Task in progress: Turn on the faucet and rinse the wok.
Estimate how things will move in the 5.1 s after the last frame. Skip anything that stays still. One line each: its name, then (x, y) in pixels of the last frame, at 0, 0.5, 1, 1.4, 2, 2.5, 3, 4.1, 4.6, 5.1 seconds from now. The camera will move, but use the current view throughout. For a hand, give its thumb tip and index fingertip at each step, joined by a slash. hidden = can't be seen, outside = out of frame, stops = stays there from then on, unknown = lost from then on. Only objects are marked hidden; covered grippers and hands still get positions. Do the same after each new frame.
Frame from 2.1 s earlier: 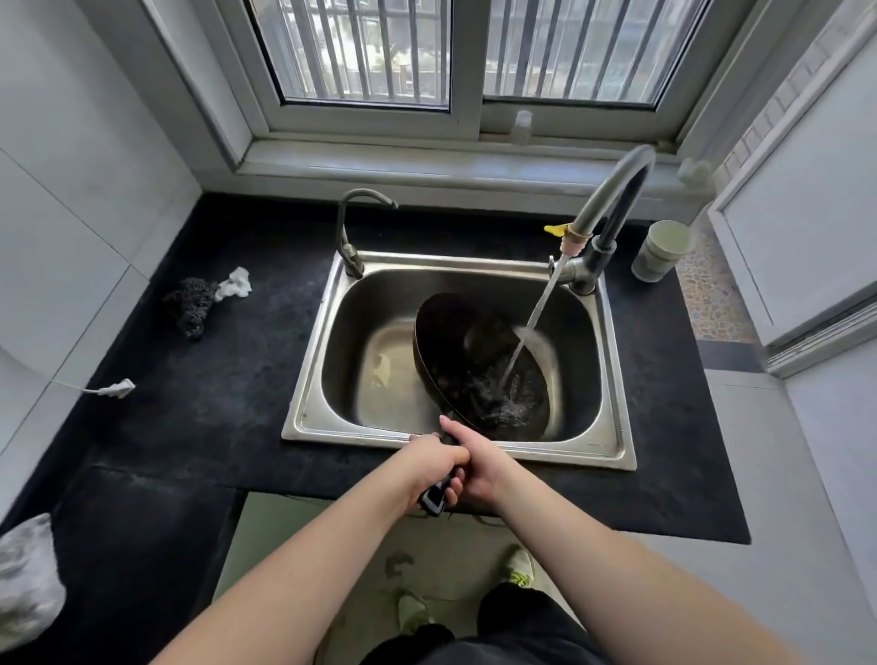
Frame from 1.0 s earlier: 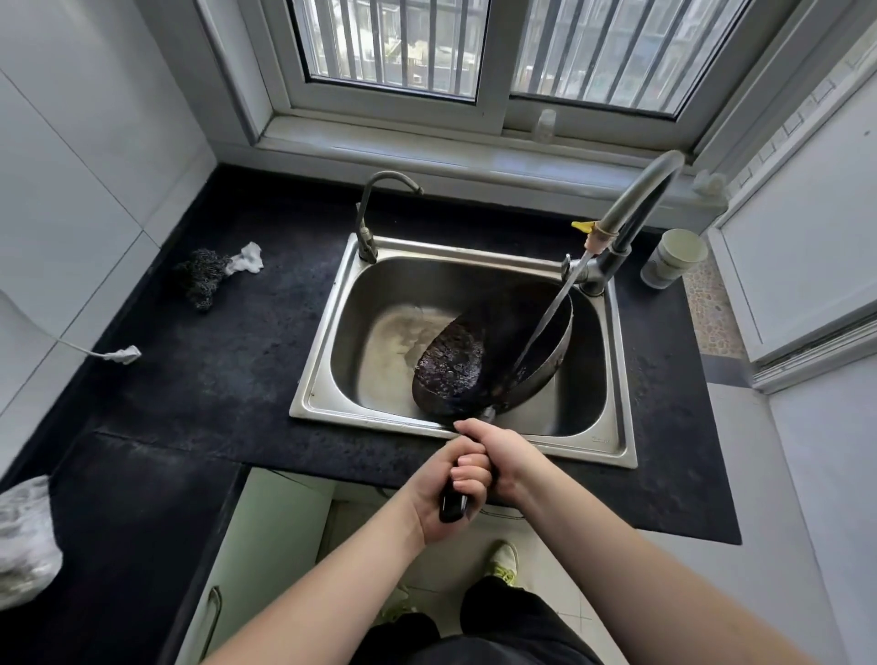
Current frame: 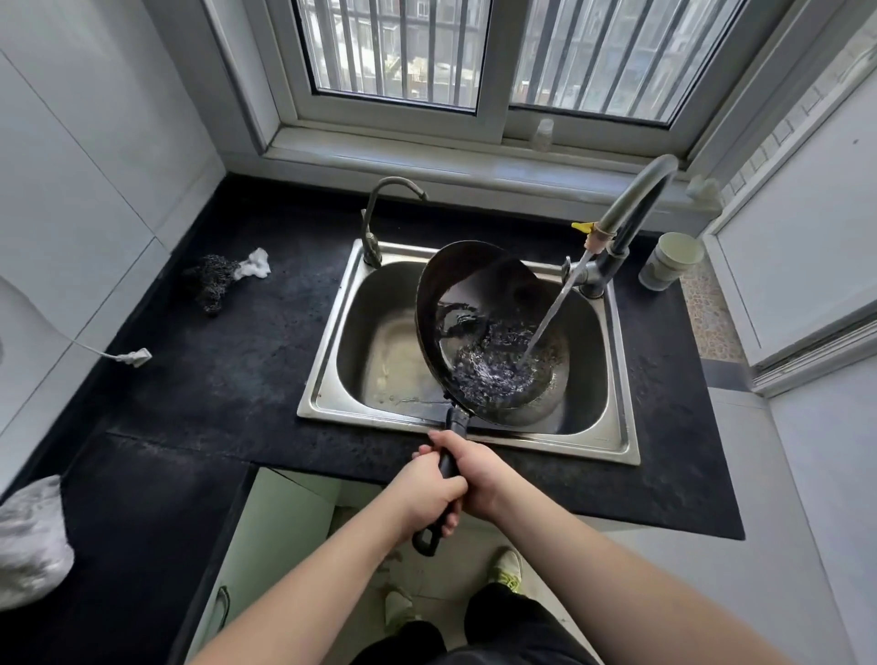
black wok with long handle: (491, 333) (468, 291) (483, 273) (488, 252) (498, 225) (478, 208) (502, 210) (546, 223) (544, 237) (537, 248)
left hand: (455, 484)/(459, 481) (461, 471)/(467, 452) (478, 458)/(484, 441) (490, 436)/(494, 414) (510, 422)/(506, 400) (535, 418)/(530, 405) (561, 414)/(555, 405) (552, 418)/(549, 422) (550, 422)/(543, 425) (542, 420)/(530, 427)
right hand: (426, 435)/(422, 453) (429, 433)/(422, 451) (445, 423)/(442, 438) (453, 404)/(452, 418) (472, 386)/(474, 401) (492, 382)/(488, 402) (512, 378)/(510, 401) (507, 364)/(501, 389) (506, 366)/(505, 394) (502, 371)/(509, 399)

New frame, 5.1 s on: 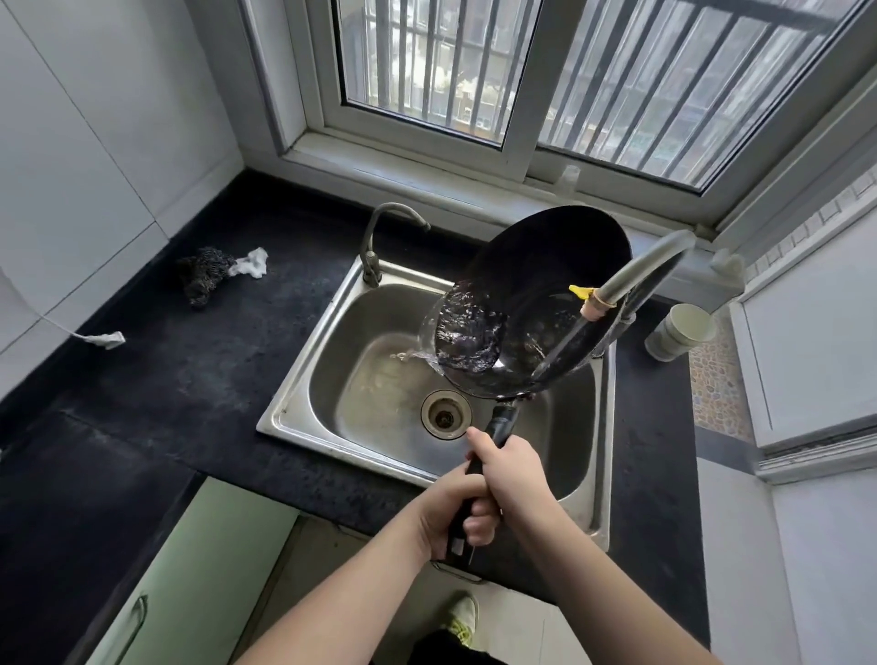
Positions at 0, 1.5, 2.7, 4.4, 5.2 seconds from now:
black wok with long handle: (529, 304) (462, 424) (493, 402) (495, 405) (527, 405)
left hand: (500, 493)/(484, 501) (457, 526)/(444, 534) (468, 505)/(477, 501) (417, 413)/(400, 418) (509, 404)/(510, 389)
right hand: (471, 427)/(474, 459) (420, 475)/(429, 509) (446, 446)/(454, 492) (400, 393)/(386, 391) (495, 397)/(466, 413)

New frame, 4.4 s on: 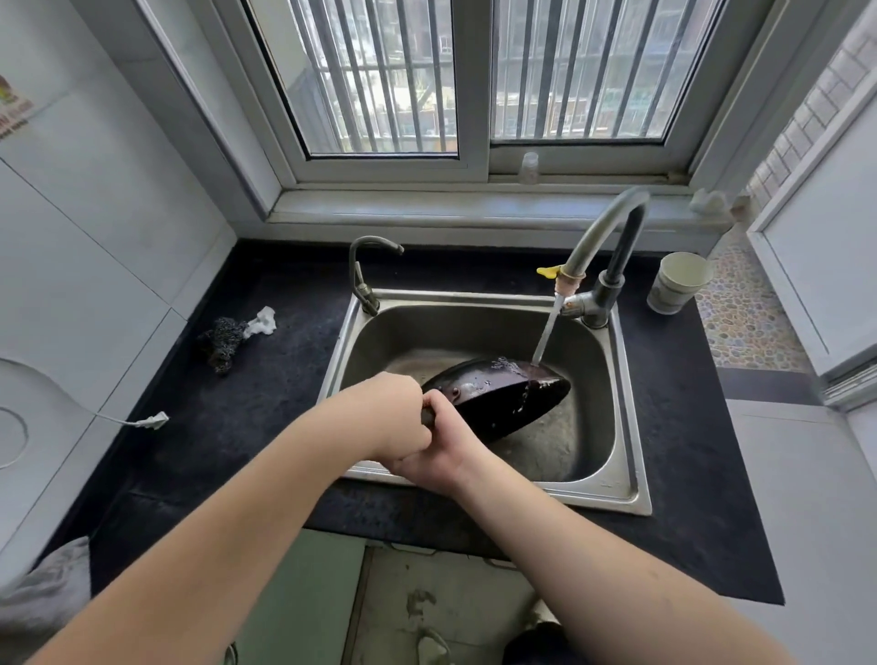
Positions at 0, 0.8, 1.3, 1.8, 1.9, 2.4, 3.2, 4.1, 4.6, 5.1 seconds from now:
black wok with long handle: (491, 398) (512, 390) (485, 431) (536, 410) (545, 405) (557, 388) (579, 376) (562, 380) (577, 385) (584, 383)
left hand: (416, 421)/(404, 430) (495, 393)/(494, 379) (507, 373)/(502, 358) (515, 371)/(519, 359) (509, 371)/(517, 356) (494, 388)/(508, 369) (566, 354)/(542, 366) (504, 326)/(506, 339) (521, 331)/(505, 332) (534, 317)/(526, 320)
right hand: (404, 407)/(391, 408) (491, 390)/(469, 411) (592, 446)/(575, 442) (656, 368)/(636, 367) (639, 338)/(622, 338) (550, 299)/(553, 290) (553, 302)/(552, 296) (560, 295)/(553, 294) stops

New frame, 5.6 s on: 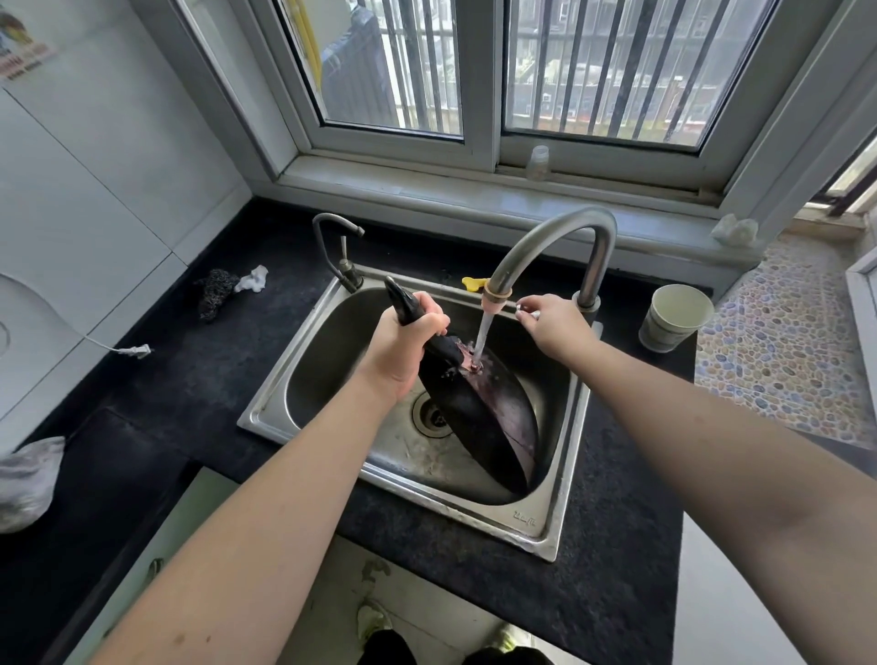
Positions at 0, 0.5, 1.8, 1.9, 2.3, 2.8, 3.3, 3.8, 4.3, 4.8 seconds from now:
black wok with long handle: (477, 411) (474, 405) (394, 386) (401, 389) (440, 407) (441, 407) (435, 403) (418, 404) (391, 406) (386, 394)
left hand: (446, 326)/(431, 329) (438, 282)/(423, 299) (451, 322)/(437, 320) (441, 320)/(436, 323) (474, 319)/(472, 334) (483, 318)/(475, 332) (456, 315)/(451, 330) (410, 303)/(402, 326) (337, 289)/(324, 316) (327, 275)/(313, 300)

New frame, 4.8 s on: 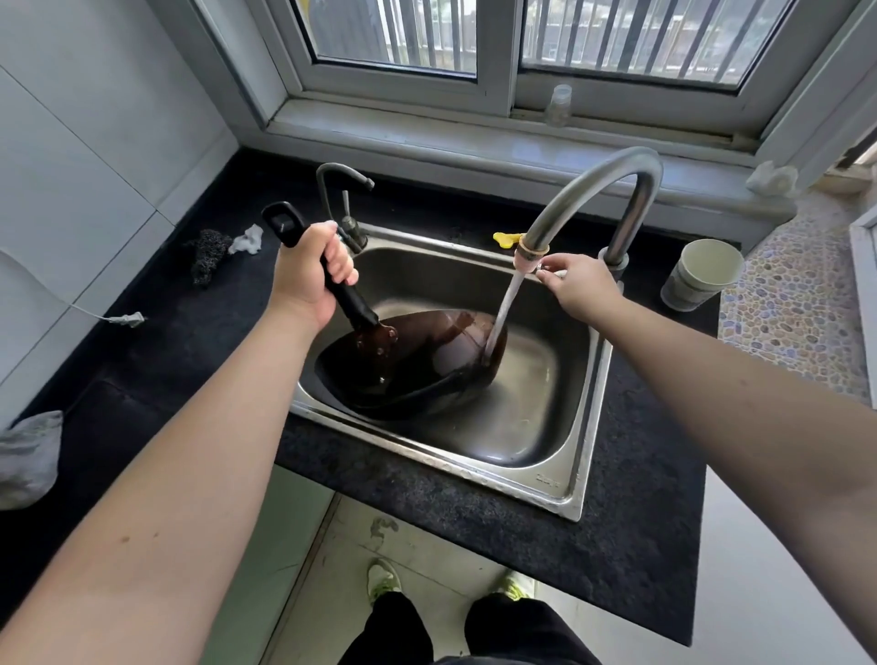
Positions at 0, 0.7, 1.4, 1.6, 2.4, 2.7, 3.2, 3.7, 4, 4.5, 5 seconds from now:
black wok with long handle: (410, 361) (444, 356) (402, 353) (403, 351) (434, 367) (449, 371) (451, 376) (468, 392) (449, 421) (438, 393) (424, 405)
left hand: (341, 233)/(328, 260) (428, 230)/(409, 248) (290, 231)/(282, 255) (299, 232)/(289, 256) (391, 236)/(372, 259) (428, 242)/(406, 260) (438, 257)/(412, 273) (510, 309)/(493, 325) (523, 406)/(505, 417) (481, 498)/(469, 497) (408, 518)/(428, 506)
right hand: (539, 269)/(539, 264) (539, 269)/(539, 264) (540, 268)/(540, 263) (540, 270)/(541, 265) (539, 269)/(538, 265) (539, 269)/(539, 264) (540, 269)/(539, 265) (550, 302)/(557, 292) (513, 405)/(504, 425) (444, 476)/(444, 463) (400, 460)/(393, 467)

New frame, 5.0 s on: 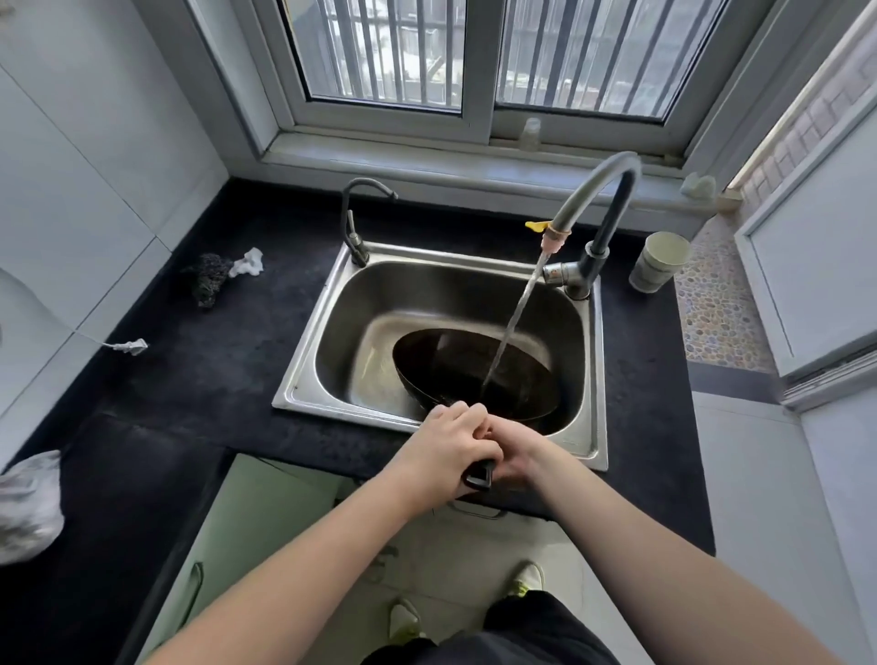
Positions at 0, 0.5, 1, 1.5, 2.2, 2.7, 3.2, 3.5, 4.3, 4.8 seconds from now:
black wok with long handle: (476, 376) (474, 381) (470, 382) (468, 370) (468, 354) (447, 339) (415, 319) (442, 340) (460, 372) (472, 369)
left hand: (487, 469)/(497, 460) (404, 464)/(424, 462) (424, 453)/(448, 464) (485, 446)/(474, 481) (487, 444)/(515, 481) (505, 483)/(520, 495) (472, 463)/(486, 476) (468, 447)/(487, 472) (498, 416)/(486, 434) (527, 418)/(523, 450)
right hand: (455, 433)/(450, 440) (482, 419)/(468, 433) (458, 443)/(462, 457) (452, 473)/(452, 484) (471, 489)/(475, 483) (472, 494)/(467, 498) (447, 485)/(447, 498) (441, 471)/(437, 474) (469, 425)/(466, 433) (503, 448)/(503, 467)

